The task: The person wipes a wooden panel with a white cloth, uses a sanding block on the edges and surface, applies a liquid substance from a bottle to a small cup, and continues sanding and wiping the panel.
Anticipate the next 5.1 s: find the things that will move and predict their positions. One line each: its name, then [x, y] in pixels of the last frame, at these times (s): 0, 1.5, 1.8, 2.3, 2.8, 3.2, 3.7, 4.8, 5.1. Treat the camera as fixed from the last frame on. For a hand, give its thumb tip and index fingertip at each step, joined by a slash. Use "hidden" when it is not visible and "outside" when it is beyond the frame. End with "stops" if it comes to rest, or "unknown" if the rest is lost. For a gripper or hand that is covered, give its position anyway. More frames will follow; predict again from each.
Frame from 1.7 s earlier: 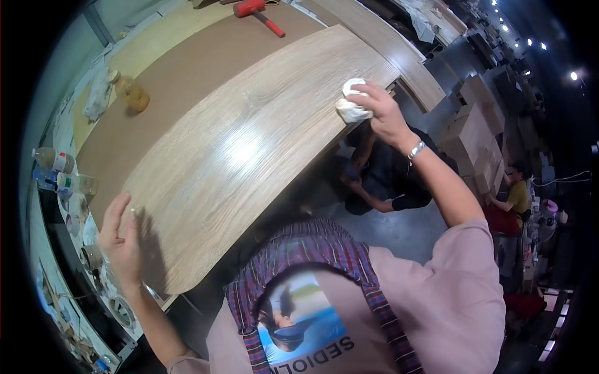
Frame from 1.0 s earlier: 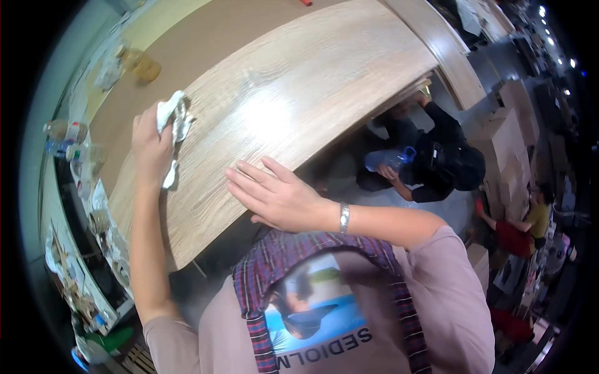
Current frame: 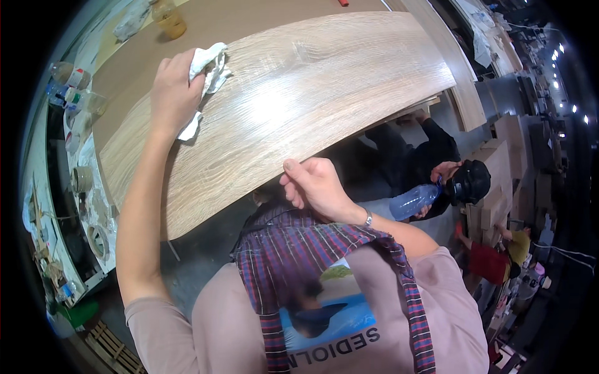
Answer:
white cloth: [207, 79] [269, 37] [261, 41] [258, 41] [265, 33] [267, 40] [198, 203] [191, 113] [203, 130]
grey sanding block: hidden [191, 230] [302, 152] [301, 154] [179, 210] [109, 198] hidden hidden hidden
small grey scraper: hidden hidden hidden hidden hidden hidden hidden [184, 179] [358, 152]
left hand: [200, 73]/[199, 53] [210, 246]/[179, 228] [322, 177]/[315, 141] [317, 172]/[295, 144] [188, 217]/[154, 216] [115, 200]/[103, 196] [106, 135]/[97, 112] [175, 200]/[165, 175] [206, 127]/[212, 92]
right hand: [286, 161]/[283, 184] [293, 52]/[275, 36] [276, 54]/[262, 33] [271, 55]/[261, 30] [277, 51]/[263, 32] [290, 49]/[273, 34] [230, 209]/[220, 202] [179, 204]/[181, 167] [345, 149]/[356, 142]

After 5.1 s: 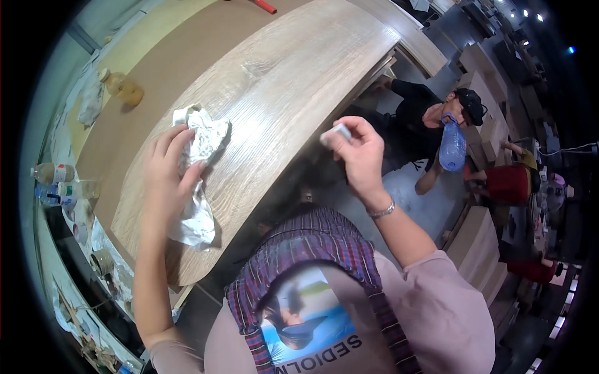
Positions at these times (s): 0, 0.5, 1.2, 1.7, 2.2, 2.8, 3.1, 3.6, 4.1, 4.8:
white cloth: [197, 168] [202, 166] [203, 175] [204, 175] [199, 173] [201, 175] [201, 175] [182, 225] [284, 126] [266, 86]
small grey scraper: [338, 134] [342, 112] [282, 192] [257, 220] [234, 248] [105, 243] [144, 266] hidden hidden hidden
left hand: [198, 165]/[191, 133] [199, 158]/[195, 131] [204, 153]/[196, 130] [204, 150]/[197, 127] [197, 149]/[196, 126] [120, 259]/[108, 243] [147, 273]/[140, 265] [132, 179]/[124, 156] [145, 168]/[140, 149] [191, 168]/[156, 117]
right hand: [325, 135]/[332, 126] [333, 117]/[339, 108] [279, 193]/[277, 183] [211, 293]/[206, 288] [244, 249]/[239, 242] [233, 215]/[217, 185] [232, 184]/[211, 149] [209, 264]/[186, 253] [290, 162]/[278, 147] [289, 109]/[275, 80]

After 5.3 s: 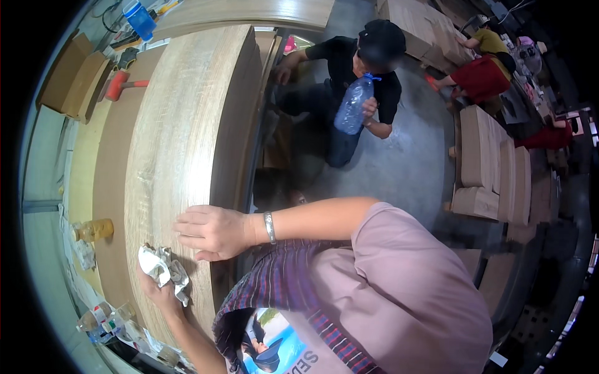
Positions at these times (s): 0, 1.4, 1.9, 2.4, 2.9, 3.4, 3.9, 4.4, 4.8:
left hand: [162, 267]/[146, 248] [479, 319]/[471, 299] [464, 359]/[454, 344] [464, 342]/[462, 334] [473, 355]/[470, 345] [462, 331]/[471, 312] [436, 345]/[451, 318] [205, 255]/[193, 219] [192, 270]/[167, 249]
right hand: [198, 256]/[180, 237] [201, 246]/[192, 238] [206, 244]/[197, 237] [204, 243]/[194, 236] [206, 246]/[194, 239] [202, 242]/[195, 238] [202, 244]/[194, 241] [204, 249]/[198, 239] [223, 214]/[198, 205]

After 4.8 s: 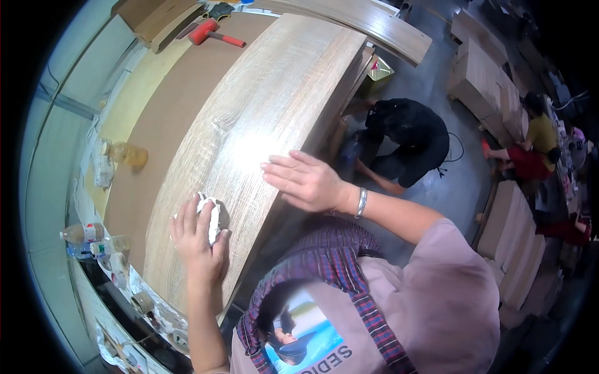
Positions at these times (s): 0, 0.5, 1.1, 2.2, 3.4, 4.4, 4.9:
white cloth: [208, 217] [208, 213] [186, 341] [164, 313] [157, 315] [269, 191] [253, 181]
wooden panel with a rounded corner: [248, 145] [248, 145] [229, 179] [180, 152] [223, 137] [241, 116] [255, 84]
left hand: [226, 233]/[211, 203] [225, 223]/[208, 199] [186, 337]/[182, 335] [146, 303]/[142, 298] [155, 306]/[158, 308] [259, 182]/[271, 179] [219, 162]/[234, 158]
right hand: [285, 194]/[267, 176] [302, 151]/[272, 136] [302, 146]/[275, 141] [133, 105]/[146, 78] [280, 19]/[288, 28] [273, 37]/[271, 41] [329, 13]/[328, 20]

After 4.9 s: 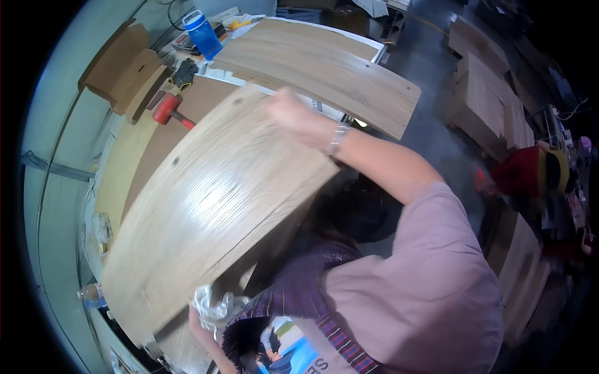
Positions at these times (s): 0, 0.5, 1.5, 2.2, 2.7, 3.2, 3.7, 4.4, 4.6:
white cloth: [217, 309] [279, 134] [196, 202] [197, 235] [203, 238] stops
wooden panel with a rounded corner: [211, 201] [306, 90] [329, 77] [329, 76] [328, 75] [315, 70] stops
left hand: [188, 300]/[200, 290] [269, 99]/[281, 101] [179, 185]/[182, 171] [188, 225]/[186, 214] [196, 229]/[192, 216] [194, 229]/[190, 217] [195, 227]/[192, 216] [201, 225]/[197, 214] [202, 224]/[198, 213]
right hand: [270, 111]/[273, 118] [424, 104]/[420, 105] [401, 106]/[404, 110] [398, 99]/[402, 104] [410, 110]/[404, 115] [423, 126]/[405, 118] [418, 125]/[410, 126] [408, 75]/[408, 73] [337, 64]/[338, 61]

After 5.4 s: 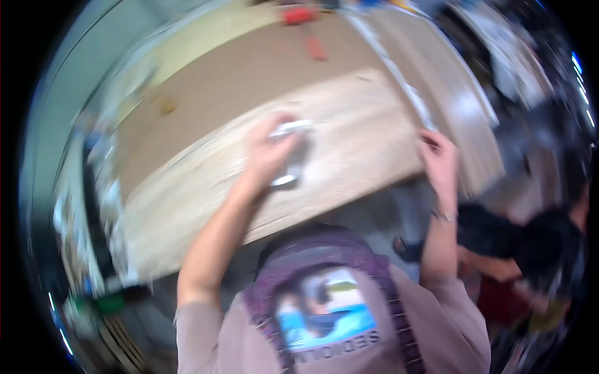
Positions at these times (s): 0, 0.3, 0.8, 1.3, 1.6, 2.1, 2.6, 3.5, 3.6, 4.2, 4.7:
white cloth: [290, 150] [302, 147] [239, 187] [211, 191] [210, 195] [203, 199] [205, 198] [243, 228] [299, 238] [410, 212] [406, 183]
grey sanding block: hidden hidden [131, 226] [123, 214] [161, 253] [179, 247] [165, 253] [203, 232] [217, 226] [386, 151] [390, 147]
left hand: [297, 136]/[295, 121] [307, 158]/[301, 126] [128, 250]/[126, 248] [132, 225]/[119, 212] [158, 274]/[154, 263] [172, 271]/[174, 260] [166, 272]/[169, 261] [194, 258]/[203, 248] [208, 251]/[218, 241] [368, 176]/[394, 158] [383, 170]/[407, 154]
right hand: [416, 146]/[416, 132] [297, 175]/[305, 117] [245, 203]/[229, 179] [218, 206]/[208, 184] [214, 209]/[204, 187] [206, 213]/[198, 192] [207, 212]/[196, 190] [247, 230]/[234, 216] [297, 242]/[297, 232] [414, 201]/[418, 193] [415, 163]/[415, 154]

